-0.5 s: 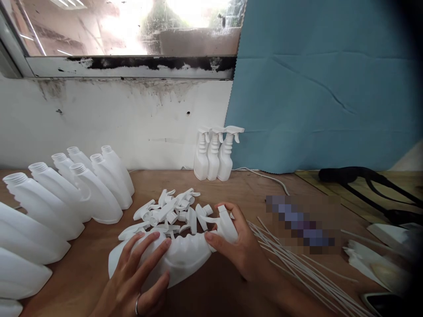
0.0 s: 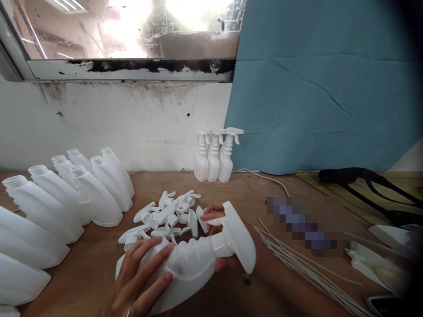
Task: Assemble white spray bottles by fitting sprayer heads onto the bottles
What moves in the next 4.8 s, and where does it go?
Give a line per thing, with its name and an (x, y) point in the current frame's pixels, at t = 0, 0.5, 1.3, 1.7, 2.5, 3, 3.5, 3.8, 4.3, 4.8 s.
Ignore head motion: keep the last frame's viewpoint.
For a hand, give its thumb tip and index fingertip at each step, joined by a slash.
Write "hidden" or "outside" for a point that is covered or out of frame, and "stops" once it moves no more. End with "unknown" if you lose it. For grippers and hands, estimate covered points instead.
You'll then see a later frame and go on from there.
white spray bottle with trigger head: (185, 267) (187, 269) (194, 158) (192, 157) (192, 162) stops
white trigger sprayer head: (132, 234) (132, 234) (137, 237) (136, 247) (178, 274) (178, 274) (180, 272) (175, 274) (176, 274) (181, 274)
small white gasket ring: hidden hidden hidden hidden (234, 217) (234, 217) (207, 230) (173, 269) hidden hidden
left hand: (161, 285)/(172, 277) (165, 285)/(167, 267) (147, 242)/(143, 224) (138, 247)/(139, 232) (181, 283)/(177, 265) (177, 280)/(178, 261) (176, 278)/(178, 251) (175, 280)/(174, 245) (174, 280)/(180, 271) (176, 280)/(180, 271)

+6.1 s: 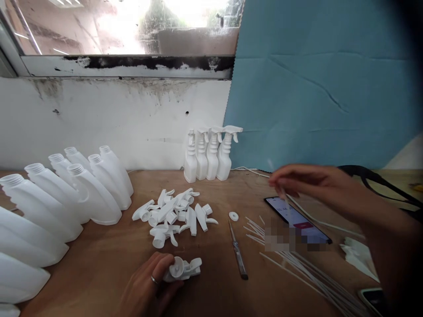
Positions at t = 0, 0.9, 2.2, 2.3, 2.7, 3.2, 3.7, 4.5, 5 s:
white plastic bottle: (96, 196) (96, 196) (96, 196) (96, 196) (97, 194) (123, 219) (141, 230) (163, 250) (163, 251)
white trigger sprayer head: (182, 269) (182, 273) (176, 252) (188, 235) (254, 182) (293, 173) (283, 179) (208, 225) (209, 224)
thin white dip tube: (317, 221) (183, 203) (102, 237) (121, 231) (170, 198) (217, 180) (222, 192) hidden hidden
left hand: (177, 275)/(176, 262) (180, 279)/(178, 258) (166, 264)/(159, 243) (144, 241)/(140, 225) (114, 203)/(81, 191) (127, 226)/(122, 210) (134, 238)/(139, 220) (155, 264)/(160, 239) (156, 265)/(158, 244)
right hand: (279, 184)/(271, 181) (179, 256)/(180, 261) (187, 255)/(190, 249) (197, 229)/(198, 225) (270, 161)/(262, 163) (312, 143)/(296, 149) (302, 150)/(286, 154) (206, 243)/(200, 222) (201, 241)/(200, 215)

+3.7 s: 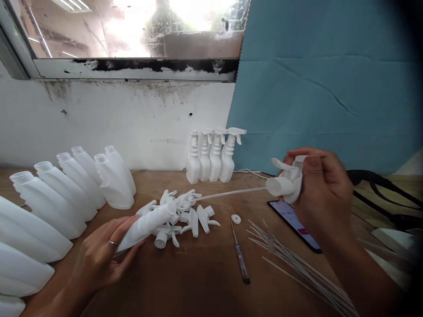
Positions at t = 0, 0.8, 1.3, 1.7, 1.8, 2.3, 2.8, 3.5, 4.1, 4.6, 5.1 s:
white plastic bottle: (144, 229) (166, 250) (166, 251) (166, 250) (166, 250) (166, 248) (187, 283) (162, 176) (183, 162) stops
white trigger sprayer head: (287, 182) (212, 226) (214, 225) (213, 226) (213, 225) (214, 223) (226, 227) (158, 120) (184, 135) stops
small white gasket ring: hidden hidden hidden hidden hidden hidden hidden hidden (233, 218) (236, 209) (228, 242)
left hand: (136, 238)/(142, 219) (157, 263)/(162, 239) (158, 264)/(160, 244) (158, 262)/(162, 242) (158, 263)/(162, 243) (158, 263)/(163, 238) (161, 305)/(176, 270) (154, 181)/(154, 169) (183, 165)/(179, 162) (178, 202)/(177, 194) (169, 227)/(179, 214)
right hand: (308, 153)/(291, 157) (208, 244)/(203, 223) (203, 243)/(203, 216) (201, 242)/(199, 211) (200, 239)/(200, 213) (199, 240)/(201, 220) unknown

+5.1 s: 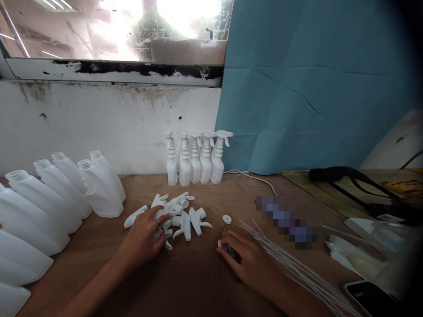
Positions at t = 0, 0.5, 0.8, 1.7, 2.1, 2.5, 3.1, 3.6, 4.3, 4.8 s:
white trigger sprayer head: (163, 220) (166, 218) (200, 257) (201, 269) (198, 269) (198, 268) (205, 264) (204, 267) (203, 266) (200, 265)
thin white dip tube: hidden hidden hidden hidden hidden hidden hidden hidden (283, 196) (200, 210)
small white gasket ring: (220, 243) (220, 242) (221, 239) (201, 262) hidden hidden hidden hidden hidden hidden
left hand: (161, 233)/(171, 219) (170, 225)/(165, 214) (200, 266)/(197, 250) (197, 281)/(201, 259) (197, 279)/(206, 270) (197, 279)/(203, 273) (196, 271)/(201, 262) (196, 274)/(200, 267) (194, 274)/(198, 254) (195, 275)/(200, 251)
right hand: (223, 244)/(224, 251) (224, 245)/(222, 251) (226, 244)/(222, 245) (208, 277)/(201, 267) (206, 276)/(196, 266) (207, 273)/(198, 273) (245, 226)/(238, 226) (256, 227)/(253, 223) (248, 206)/(243, 208) (199, 244)/(207, 255)

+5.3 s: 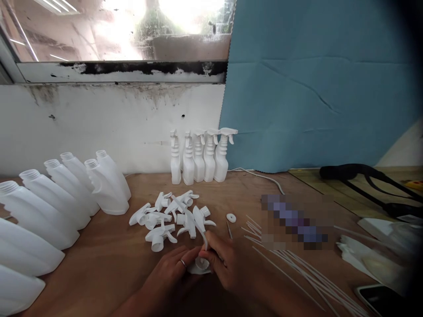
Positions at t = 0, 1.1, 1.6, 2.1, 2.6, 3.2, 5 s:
white plastic bottle: (107, 189) (107, 189) (107, 188) (139, 218) (153, 227) (184, 258) (212, 281)
white trigger sprayer head: (201, 265) (245, 223) (267, 210) (279, 204) (275, 206) (241, 244) (271, 256)
thin white dip tube: (199, 228) (192, 186) (220, 196) (229, 194) (227, 203) hidden hidden
left hand: (201, 272)/(207, 250) (140, 206)/(123, 188) (127, 200)/(95, 186) (136, 231)/(132, 210) (143, 240)/(148, 219) (163, 272)/(182, 247) (186, 304)/(192, 262)
right hand: (201, 251)/(211, 261) (248, 229)/(248, 225) (275, 207)/(268, 204) (288, 206)/(285, 202) (281, 206)/(279, 205) (237, 251)/(233, 231) (249, 272)/(235, 239)

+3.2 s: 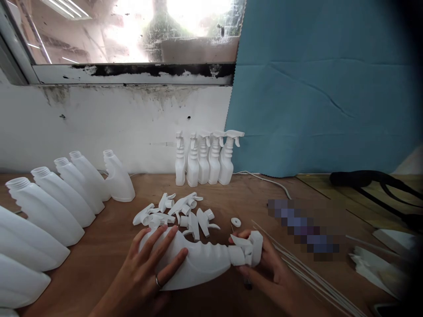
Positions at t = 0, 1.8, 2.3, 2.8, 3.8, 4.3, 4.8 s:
white plastic bottle: (188, 262) (218, 288) (239, 297) (231, 276) (179, 177) (172, 163) (172, 164)
white trigger sprayer head: (248, 251) (283, 266) (320, 264) (316, 242) (186, 149) (171, 139) (172, 139)
left hand: (166, 275)/(186, 250) (189, 310)/(195, 267) (200, 304)/(201, 256) (206, 265)/(206, 250) unknown
right hand: (242, 258)/(238, 237) (255, 281)/(241, 245) unknown

